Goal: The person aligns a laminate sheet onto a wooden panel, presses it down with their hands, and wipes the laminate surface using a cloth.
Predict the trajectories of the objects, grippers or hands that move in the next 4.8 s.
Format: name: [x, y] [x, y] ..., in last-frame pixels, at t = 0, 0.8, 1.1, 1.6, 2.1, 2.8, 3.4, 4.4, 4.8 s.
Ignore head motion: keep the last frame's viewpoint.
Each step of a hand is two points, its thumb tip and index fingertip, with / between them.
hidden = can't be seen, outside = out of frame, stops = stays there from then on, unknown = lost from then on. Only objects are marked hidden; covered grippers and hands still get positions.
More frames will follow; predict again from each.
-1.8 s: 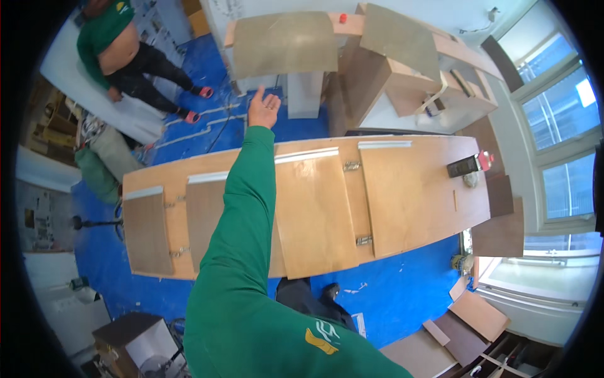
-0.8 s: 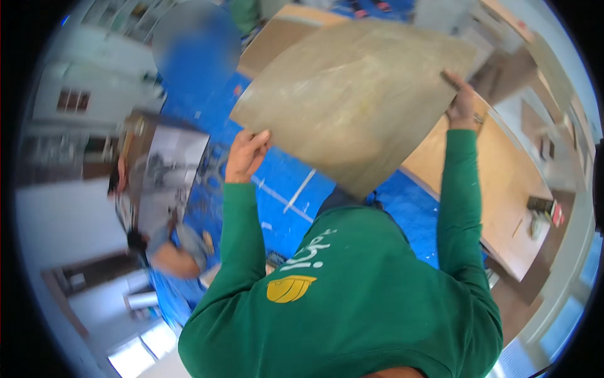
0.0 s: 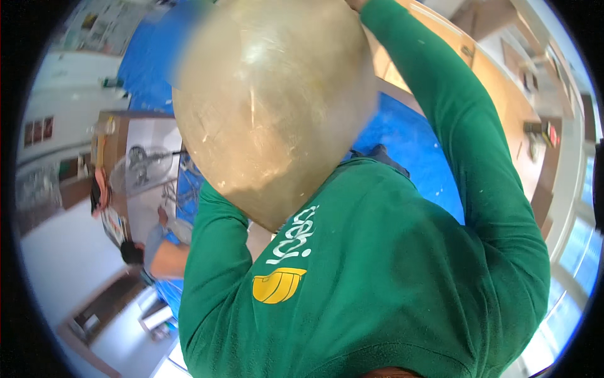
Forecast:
brown wood-grain laminate sheet: [272, 99] [258, 76] [241, 67] [225, 55] [205, 70] [183, 81] [169, 89] [226, 79] [220, 98]
left hand: [221, 114]/[262, 81] [239, 71]/[270, 57] [231, 70]/[259, 57] [220, 95]/[246, 82] [210, 111]/[234, 94] outside [199, 118]/[226, 98] [107, 47]/[126, 30] [171, 28]/[170, 31]
right hand: outside [316, 175]/[284, 133] [318, 193]/[287, 176] [337, 42]/[323, 43] [342, 57]/[337, 61] outside outside [338, 86]/[326, 86] [357, 92]/[354, 76]

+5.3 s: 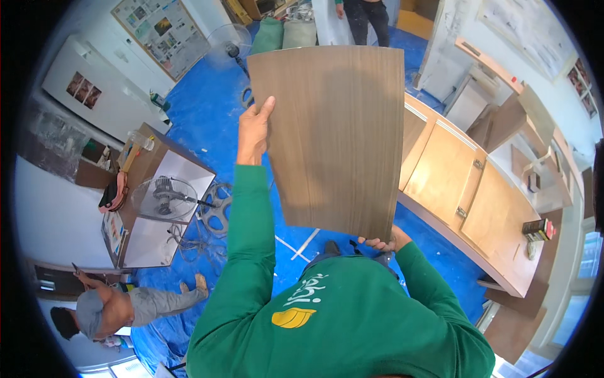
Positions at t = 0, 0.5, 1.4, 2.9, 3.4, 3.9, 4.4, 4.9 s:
brown wood-grain laminate sheet: [333, 140] [337, 142] [310, 125] [433, 179] [451, 184] [439, 188] [442, 189] [443, 180]
left hand: [273, 99]/[275, 99] [266, 97]/[268, 96] [207, 123]/[218, 121] [444, 13]/[444, 17] [433, 113]/[429, 114] [430, 128]/[425, 129] [430, 131]/[423, 129] [426, 127]/[421, 128]
right hand: [370, 219]/[358, 230] [374, 225]/[362, 228] [426, 156]/[393, 152] unknown

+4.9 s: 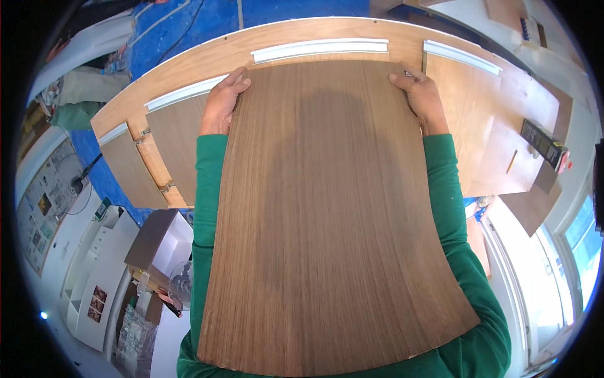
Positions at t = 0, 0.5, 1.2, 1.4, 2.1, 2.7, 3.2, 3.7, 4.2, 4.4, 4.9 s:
brown wood-grain laminate sheet: [327, 206] [328, 202] [324, 202] [324, 201] [326, 201] [325, 198] [323, 199] [325, 202] [323, 198] [322, 198] [329, 188]
left hand: [247, 79]/[246, 69] [246, 77]/[244, 68] [246, 75]/[245, 67] [246, 75]/[245, 67] [247, 77]/[245, 69] [244, 78]/[242, 69] [248, 77]/[246, 70] [248, 70]/[252, 76] [247, 66]/[250, 73] [246, 70]/[246, 78] [296, 62]/[306, 52]
right hand: [392, 78]/[402, 67] [391, 68]/[399, 58] [389, 68]/[399, 58] [389, 69]/[399, 59] [388, 73]/[395, 61] [387, 71]/[396, 61] [390, 62]/[392, 69] stops

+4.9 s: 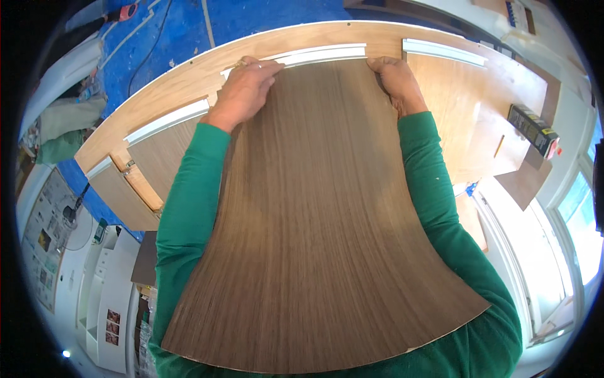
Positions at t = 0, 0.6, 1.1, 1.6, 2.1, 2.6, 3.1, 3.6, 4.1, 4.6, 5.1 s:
brown wood-grain laminate sheet: [316, 203] [317, 204] [321, 201] [319, 200] [315, 199] [317, 196] [316, 197] [313, 196] [313, 190] stops
left hand: [269, 79]/[278, 66] [258, 74]/[263, 66] [226, 98]/[225, 106] [223, 91]/[227, 93] [224, 89]/[229, 90] [226, 89]/[231, 91] [228, 86]/[230, 89] [225, 85]/[227, 92] [230, 87]/[237, 73] stops
right hand: [369, 60]/[368, 72] [370, 61]/[367, 70] [374, 60]/[370, 69] [374, 61]/[370, 70] [374, 62]/[373, 72] [376, 62]/[374, 72] [374, 61]/[374, 72] [365, 61]/[382, 74] [369, 61]/[376, 70] [371, 62]/[374, 72] [375, 58]/[375, 66]

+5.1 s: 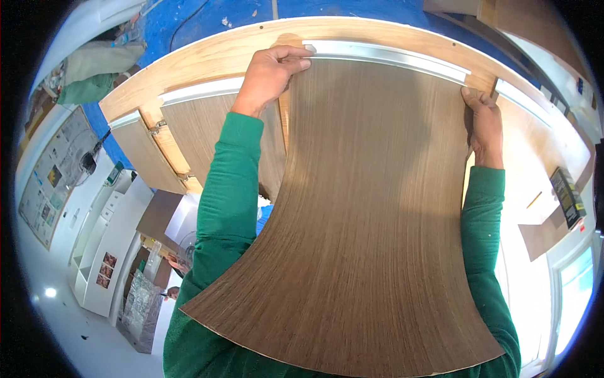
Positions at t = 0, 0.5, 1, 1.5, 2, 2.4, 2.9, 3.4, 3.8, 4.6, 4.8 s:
brown wood-grain laminate sheet: [370, 203] [371, 207] [369, 205] [371, 201] [371, 203] [373, 202] [371, 201] [372, 200] [369, 203] [371, 156] [371, 157]
right hand: [464, 85]/[461, 92] [460, 86]/[460, 96] [459, 84]/[460, 98] [446, 86]/[461, 101] [453, 83]/[459, 98] [463, 89]/[463, 100] [465, 89]/[463, 98] [466, 84]/[463, 93] [465, 83]/[463, 93] stops

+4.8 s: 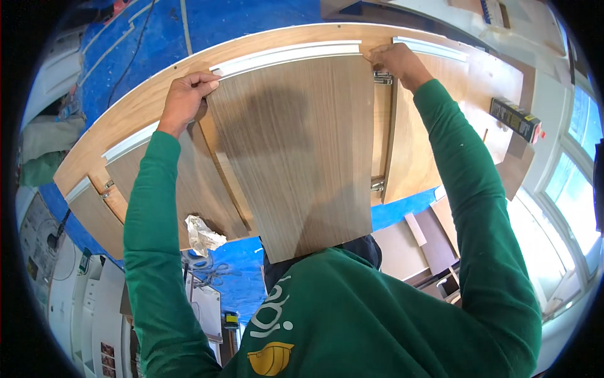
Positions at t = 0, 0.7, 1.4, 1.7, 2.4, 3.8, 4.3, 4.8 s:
brown wood-grain laminate sheet: [300, 156] [289, 147] [289, 148] [289, 147] [290, 146] [298, 146] [287, 151] [287, 151]
left hand: [214, 84]/[218, 79] [204, 82]/[207, 79] [204, 85]/[207, 80] [206, 82]/[209, 77] [197, 87]/[200, 82] [314, 99]/[297, 66] [302, 94]/[293, 66] [298, 90]/[288, 61]
right hand: [363, 52]/[373, 64] [356, 50]/[362, 63] [348, 59]/[354, 58] [348, 52]/[351, 53] [354, 52]/[355, 53] [322, 86]/[325, 60] [308, 90]/[341, 58] [312, 188]/[328, 157]

